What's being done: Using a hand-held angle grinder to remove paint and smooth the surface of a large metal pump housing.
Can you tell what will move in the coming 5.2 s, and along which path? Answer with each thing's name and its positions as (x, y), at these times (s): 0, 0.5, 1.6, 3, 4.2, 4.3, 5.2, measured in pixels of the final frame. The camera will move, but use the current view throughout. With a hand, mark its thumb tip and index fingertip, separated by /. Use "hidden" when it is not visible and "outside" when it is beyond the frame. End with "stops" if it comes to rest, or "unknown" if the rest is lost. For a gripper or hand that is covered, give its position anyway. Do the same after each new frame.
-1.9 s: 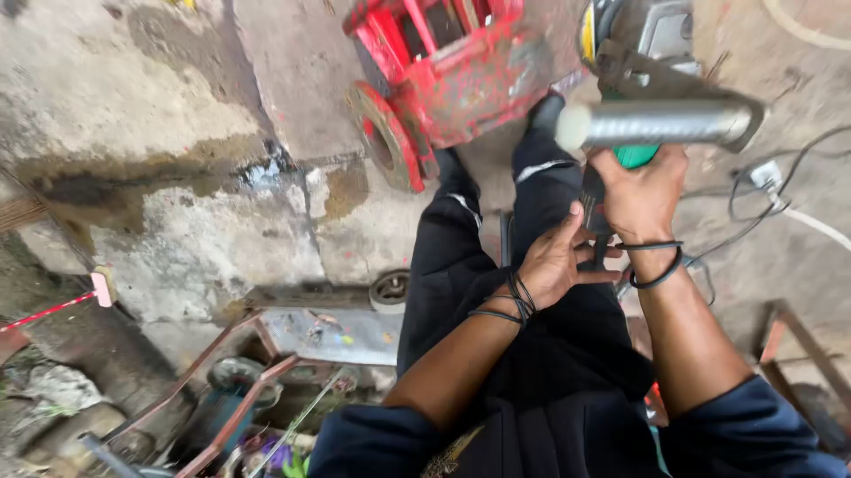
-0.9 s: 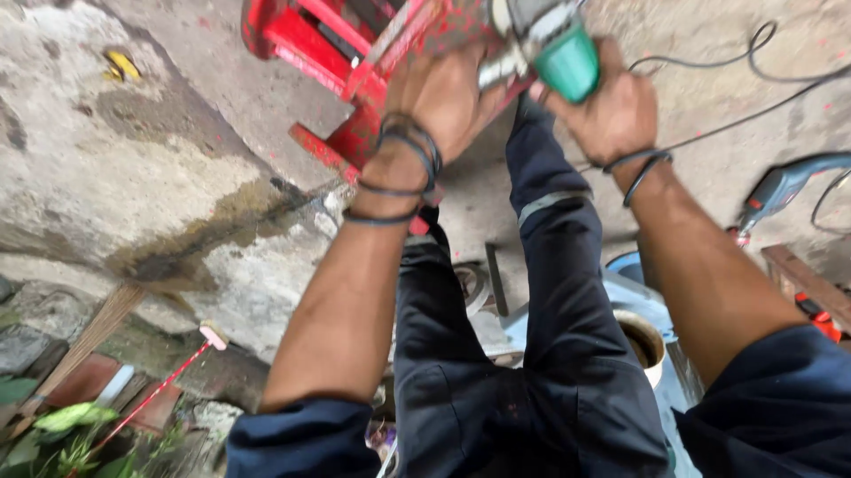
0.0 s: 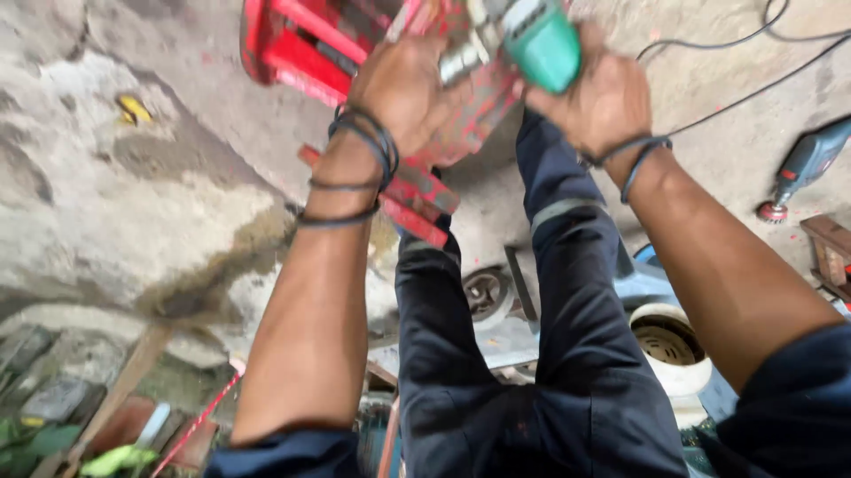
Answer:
green angle grinder with yellow disc: (532, 29) (527, 22) (572, 54) (550, 79) (630, 71) (651, 59) (483, 96)
left hand: (460, 85)/(437, 76) (448, 90)/(431, 74) (519, 145)/(509, 119) (509, 152)/(491, 129) (542, 228)/(532, 187) (574, 229)/(558, 197) (512, 245)/(484, 221)
right hand: (522, 85)/(570, 29) (517, 90)/(573, 40) (550, 123)/(594, 85) (541, 147)/(579, 102) (614, 157)/(685, 75) (647, 150)/(728, 49) (586, 80)/(555, 0)

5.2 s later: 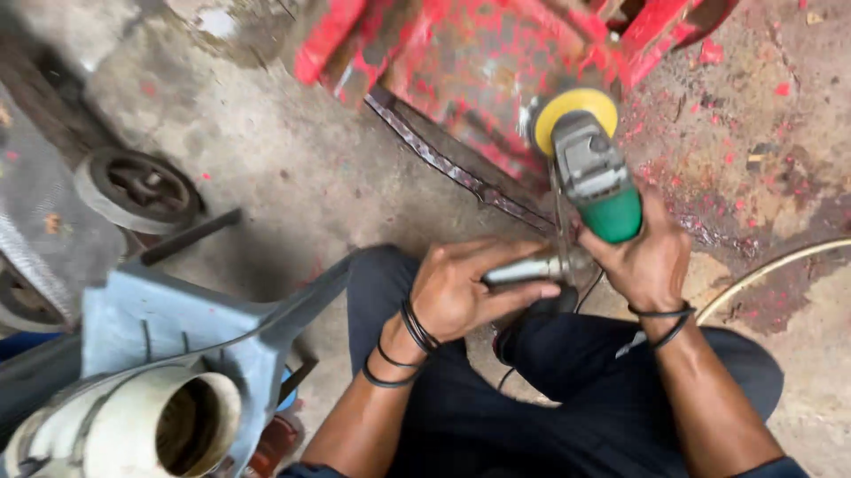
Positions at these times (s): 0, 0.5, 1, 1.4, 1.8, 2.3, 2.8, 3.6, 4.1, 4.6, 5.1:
green angle grinder with yellow disc: (592, 170) (559, 198) (551, 192) (538, 208) (536, 214) (534, 207) (537, 204) (505, 206) (498, 200) (498, 211) (494, 209)
left hand: (548, 294)/(547, 253) (501, 316)/(497, 284) (495, 286)/(492, 259) (487, 301)/(480, 273) (487, 309)/(481, 284) (482, 313)/(481, 282) (491, 302)/(485, 271) (457, 304)/(449, 275) (449, 298)/(442, 270) (452, 304)/(447, 269) (420, 263)/(428, 240)
right hand: (580, 226)/(627, 178) (571, 228)/(618, 186) (570, 224)/(606, 189) (554, 236)/(592, 206) (545, 245)/(589, 205) (547, 236)/(595, 191) (558, 223)/(597, 187) (530, 231)/(570, 187) (538, 219)/(570, 179) (536, 226)/(564, 194) (525, 217)/(560, 184)

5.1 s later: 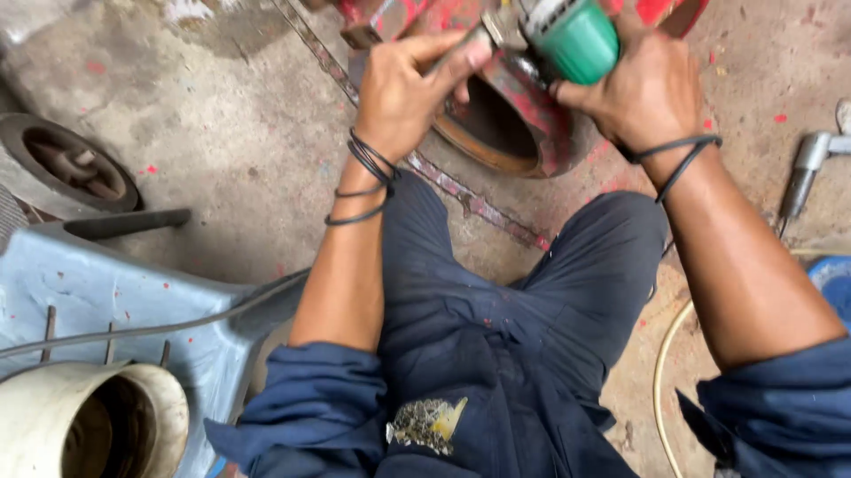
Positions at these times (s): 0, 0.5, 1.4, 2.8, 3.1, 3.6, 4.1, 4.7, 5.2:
green angle grinder with yellow disc: (561, 24) (568, 10) (608, 27) (640, 93) (622, 97) (624, 92) (615, 90) (603, 84) (612, 67)
left hand: (478, 55)/(482, 44) (493, 49)/(487, 34) (561, 51)/(559, 39) (602, 161)/(595, 143) (572, 202)/(529, 194) (570, 200)/(525, 189) (559, 203)/(511, 195) (543, 195)/(508, 188) (552, 172)/(514, 166)
right hand: (568, 84)/(616, 35) (569, 84)/(620, 16) (589, 100)/(641, 40) (607, 165)/(655, 140) (593, 157)/(652, 116) (607, 153)/(655, 114) (606, 153)/(650, 105) (584, 145)/(638, 99) (601, 137)/(648, 91)

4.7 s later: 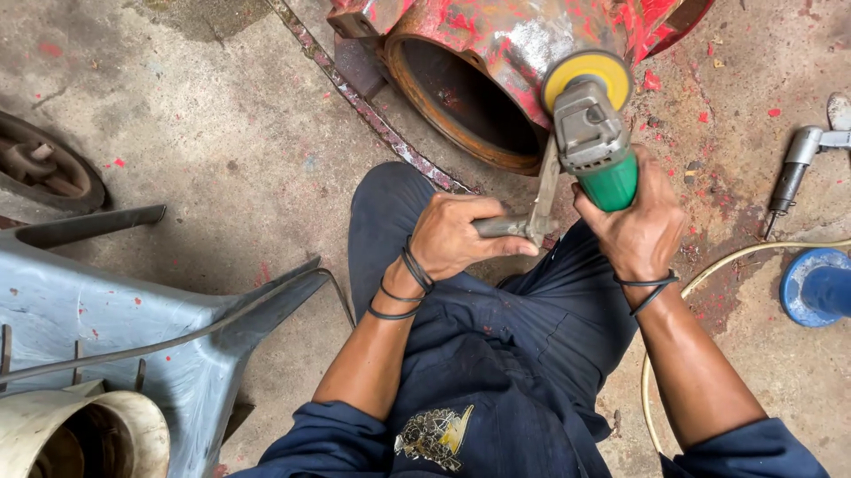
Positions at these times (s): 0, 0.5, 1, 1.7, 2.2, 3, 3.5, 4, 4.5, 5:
green angle grinder with yellow disc: (593, 133) (603, 117) (627, 87) (620, 63) (633, 61) (626, 31) (626, 24) (616, 21) (605, 36) (592, 51)
left hand: (527, 249)/(492, 235) (537, 229)/(499, 217) (593, 154)/(550, 147) (599, 89)/(526, 114) (600, 91)/(517, 117) (595, 54)/(527, 107) (564, 56)/(540, 85) (550, 48)/(532, 83) (534, 65)/(520, 108) (535, 71)/(515, 117)
right hand: (572, 185)/(628, 145) (589, 178)/(638, 136) (587, 152)/(648, 122) (587, 134)/(630, 102) (591, 135)/(638, 91) (591, 108)/(642, 64) (599, 94)/(660, 37) (599, 92)/(655, 31) (601, 107)/(651, 55) (590, 116)/(640, 61)

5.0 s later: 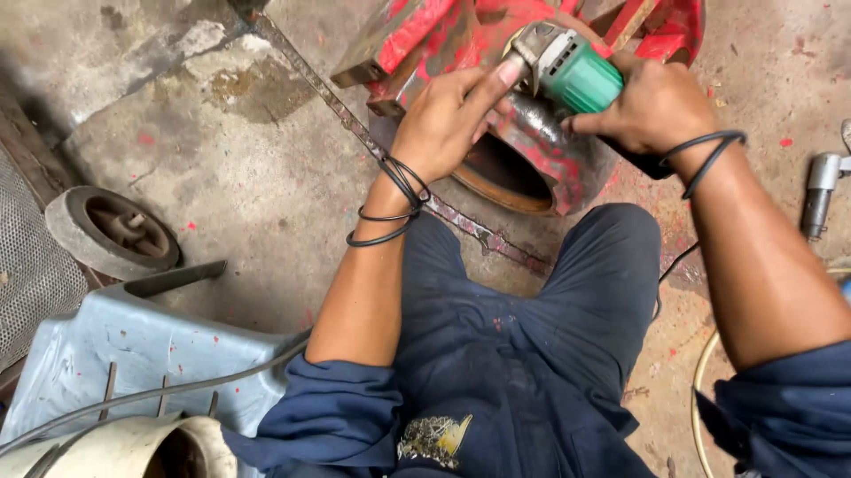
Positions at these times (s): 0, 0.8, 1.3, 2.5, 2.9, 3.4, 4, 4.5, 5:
green angle grinder with yellow disc: (565, 66) (562, 63) (540, 66) (678, 124) (645, 57) (628, 27) stops
left hand: (505, 72)/(503, 120) (502, 87)/(499, 131) (469, 87)/(480, 127) (632, 161)/(572, 166) (603, 73)/(564, 82) (590, 42)/(542, 72) (600, 49)/(567, 63) (586, 55)/(546, 88) (599, 47)/(548, 87)
right hand: (582, 127)/(619, 76) (582, 127)/(619, 71) (565, 130)/(574, 31) (653, 186)/(705, 162) (623, 128)/(678, 88) (616, 104)/(666, 66) (617, 108)/(667, 63) (609, 104)/(652, 62) (610, 111)/(652, 69)

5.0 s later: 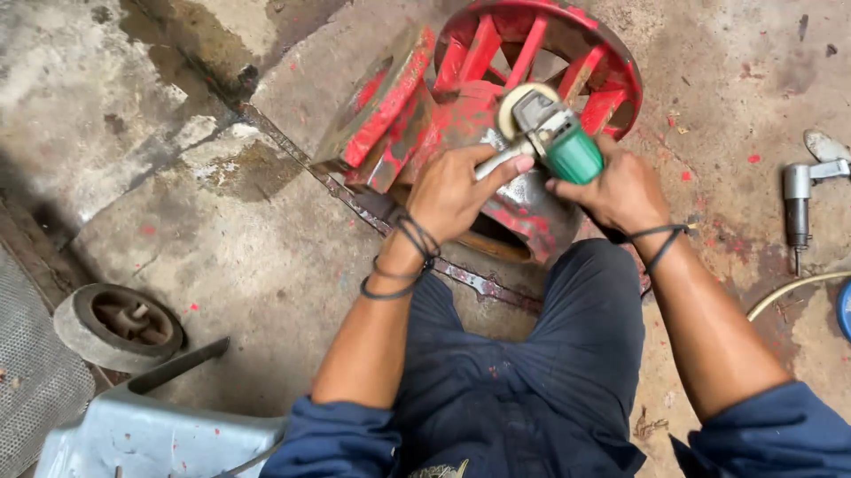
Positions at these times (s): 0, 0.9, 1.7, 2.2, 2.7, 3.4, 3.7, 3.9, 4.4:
green angle grinder with yellow disc: (553, 133) (567, 169) (560, 163) (569, 170) (546, 191) (561, 170) (566, 161) (562, 163) (548, 146)
cream-white cylindrical housing: outside outside outside outside (69, 464) hidden hidden hidden hidden
left hand: (520, 165)/(490, 191) (498, 169)/(482, 149) outside outside (442, 263)/(400, 199) (552, 157)/(502, 165) (530, 148)/(501, 168) (531, 156)/(514, 171) (510, 146)/(490, 174)
right hand: (556, 190)/(586, 151) (584, 180)/(601, 181) (550, 208)/(576, 187) (556, 214)/(588, 198) (534, 243)/(567, 207) (541, 218)/(569, 203) (542, 203)/(581, 177) (541, 205)/(576, 179) (535, 197)/(573, 165)

